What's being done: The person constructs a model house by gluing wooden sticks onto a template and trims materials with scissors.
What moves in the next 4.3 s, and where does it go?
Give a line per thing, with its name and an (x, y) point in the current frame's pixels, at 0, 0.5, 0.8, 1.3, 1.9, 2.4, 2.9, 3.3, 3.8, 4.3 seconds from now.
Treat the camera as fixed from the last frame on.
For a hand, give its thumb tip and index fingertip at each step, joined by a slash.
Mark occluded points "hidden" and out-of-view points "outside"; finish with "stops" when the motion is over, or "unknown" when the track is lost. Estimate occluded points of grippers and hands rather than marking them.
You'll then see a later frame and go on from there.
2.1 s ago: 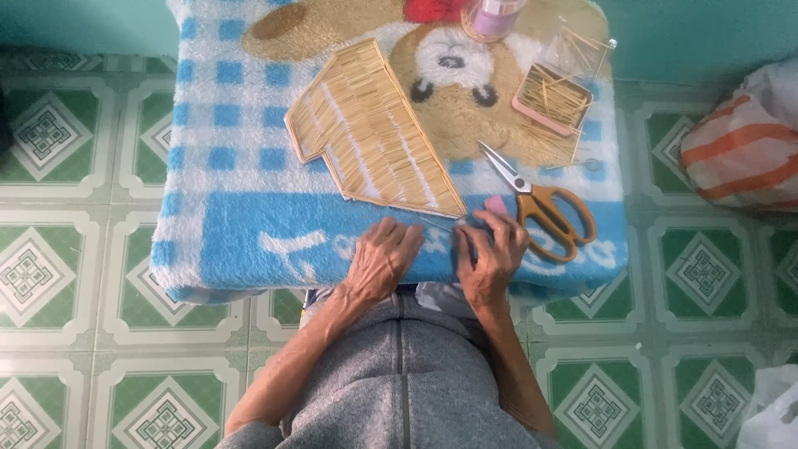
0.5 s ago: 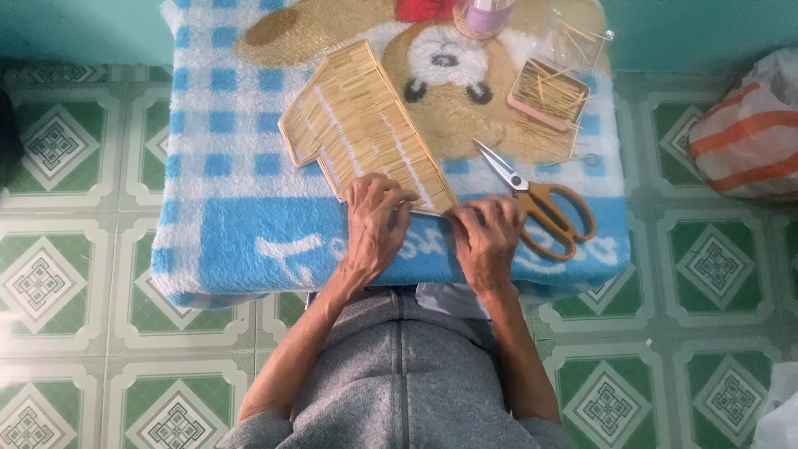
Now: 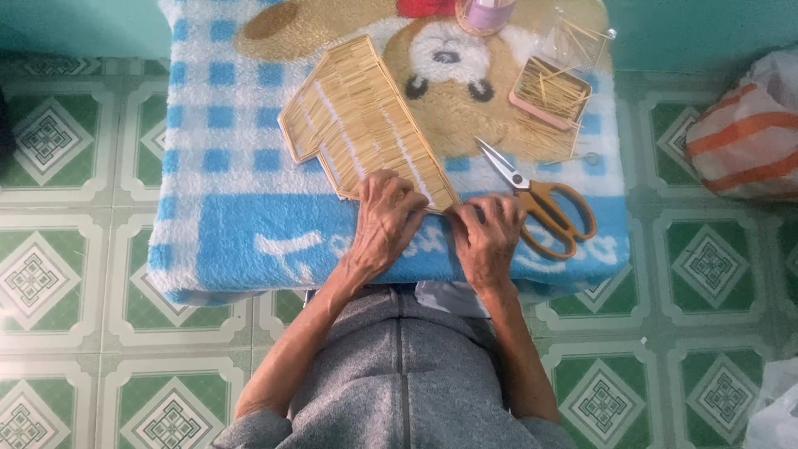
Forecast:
left hand: (424, 209)/(424, 205) (424, 206)/(424, 206) (425, 206)/(424, 206) (425, 206)/(424, 206) (424, 207)/(423, 205) (425, 206)/(424, 207) (424, 206)/(423, 206) (424, 205)/(423, 204) (416, 193)/(419, 190) (418, 191)/(421, 189)
right hand: (448, 209)/(454, 210) (448, 213)/(452, 212) (451, 210)/(454, 211) (450, 207)/(454, 210) (449, 208)/(454, 212) (441, 210)/(444, 213) (442, 210)/(443, 211) (472, 204)/(470, 204) (468, 200)/(472, 193) (478, 200)/(472, 197)

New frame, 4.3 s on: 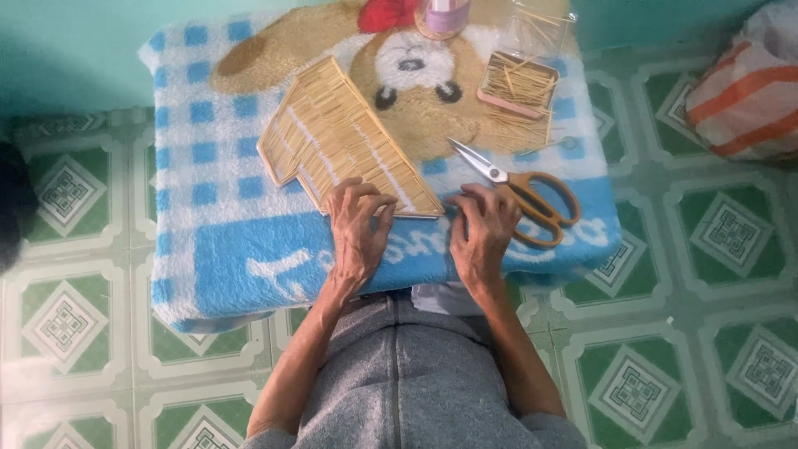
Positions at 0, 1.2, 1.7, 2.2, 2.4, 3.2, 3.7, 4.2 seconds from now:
left hand: (394, 203)/(395, 201) (348, 214)/(339, 196) (332, 219)/(335, 203) (324, 221)/(334, 209) (321, 218)/(330, 208) (352, 219)/(351, 221) (351, 220)/(351, 218) (358, 218)/(357, 218)
right hand: (453, 204)/(446, 202) (458, 213)/(447, 211) (434, 219)/(431, 220) (404, 228)/(409, 229) (420, 238)/(420, 238) (413, 242)/(413, 242) (410, 243)/(409, 241) (426, 225)/(419, 224)

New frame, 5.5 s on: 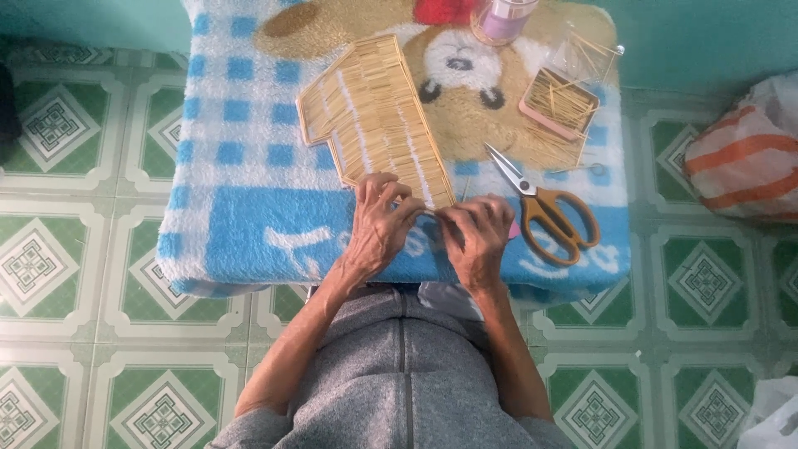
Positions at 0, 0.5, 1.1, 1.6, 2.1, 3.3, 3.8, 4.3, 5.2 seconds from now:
small pink block: (514, 229) (514, 229) (514, 229) (495, 214) (427, 274) (428, 279) (427, 275) (428, 277) (496, 233)
thin wooden stick: (430, 213) (432, 238) (418, 260) (425, 262) hidden (444, 261) (444, 260) (443, 260) (432, 258)
left hand: (425, 206)/(420, 207) (431, 243)/(429, 235) (409, 249)/(409, 248) (429, 281)/(429, 257) (432, 293)/(437, 271) (431, 291)/(442, 265) (436, 292)/(438, 262) (426, 284)/(442, 270) (428, 257)/(428, 259)
right hand: (437, 212)/(439, 213) (436, 235)/(436, 237) (469, 242)/(470, 237) (491, 222)/(501, 204) (444, 289)/(435, 267) (442, 285)/(435, 265) (441, 284)/(436, 266) (439, 288)/(435, 266) (436, 260)/(435, 258)

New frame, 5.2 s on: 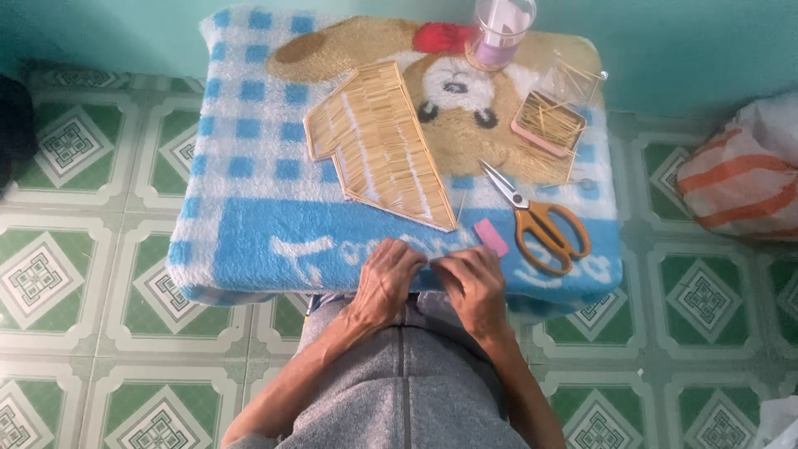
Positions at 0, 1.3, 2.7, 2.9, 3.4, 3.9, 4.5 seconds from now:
thin wooden stick: (429, 261) (428, 220) (433, 220) stops
left hand: (425, 259)/(425, 262) (414, 210)/(417, 211) (420, 214)/(429, 213) (420, 218)/(429, 216) stops
right hand: (433, 263)/(432, 261) (439, 219)/(444, 221) (446, 216)/(447, 214) (460, 204)/(458, 202) (482, 203)/(476, 202) (475, 194)/(473, 198) (449, 210)/(464, 212)

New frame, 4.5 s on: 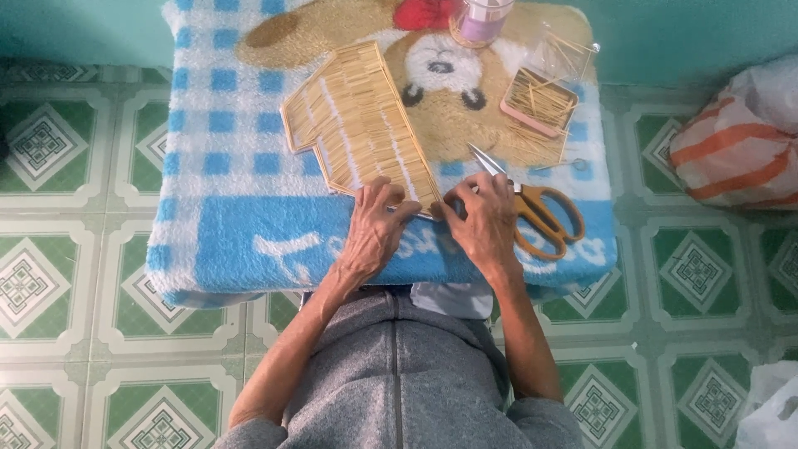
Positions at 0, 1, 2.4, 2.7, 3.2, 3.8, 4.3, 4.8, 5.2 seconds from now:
right hand: (438, 203)/(454, 204) (443, 198)/(454, 204) (443, 210)/(449, 210) (433, 214)/(443, 213) (438, 211)/(442, 213) (437, 213)/(441, 215) (444, 212)/(445, 214) (440, 215)/(443, 217) (446, 210)/(450, 214)

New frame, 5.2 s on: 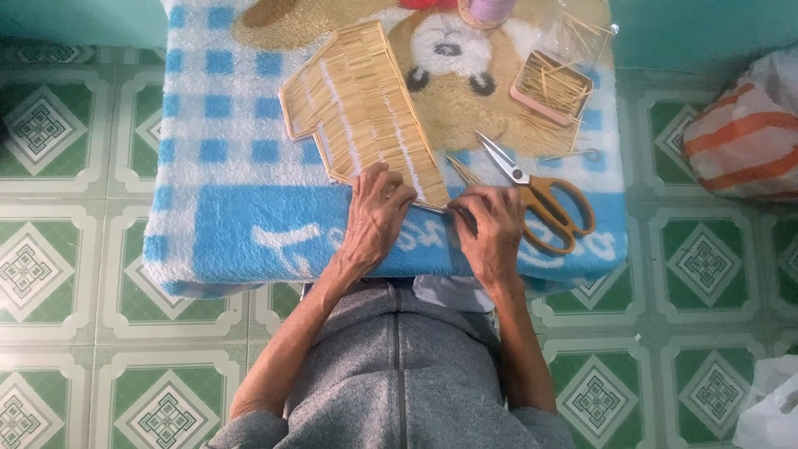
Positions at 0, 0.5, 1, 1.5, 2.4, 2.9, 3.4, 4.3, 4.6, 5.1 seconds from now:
house-shaped panel of wooden sticks: (359, 115) (359, 115) (359, 115) (364, 129) (344, 124) (330, 118) (336, 110) (356, 122) (353, 123) (361, 121)
left hand: (413, 196)/(413, 197) (358, 198)/(361, 172) (346, 222)/(317, 186) (343, 193)/(338, 169) (295, 188)/(267, 147) (373, 250)/(285, 194) (364, 230)/(300, 184) (297, 214)/(263, 136) (292, 214)/(260, 136) (318, 222)/(270, 143)
right hand: (452, 204)/(455, 208) (465, 204)/(461, 203) (467, 206)/(460, 203) (469, 210)/(459, 207) (399, 246)/(384, 233) (386, 41)/(378, 21) (390, 33)/(400, 44) (458, 101)/(461, 96) (459, 117)/(466, 118) (446, 169)/(453, 170)

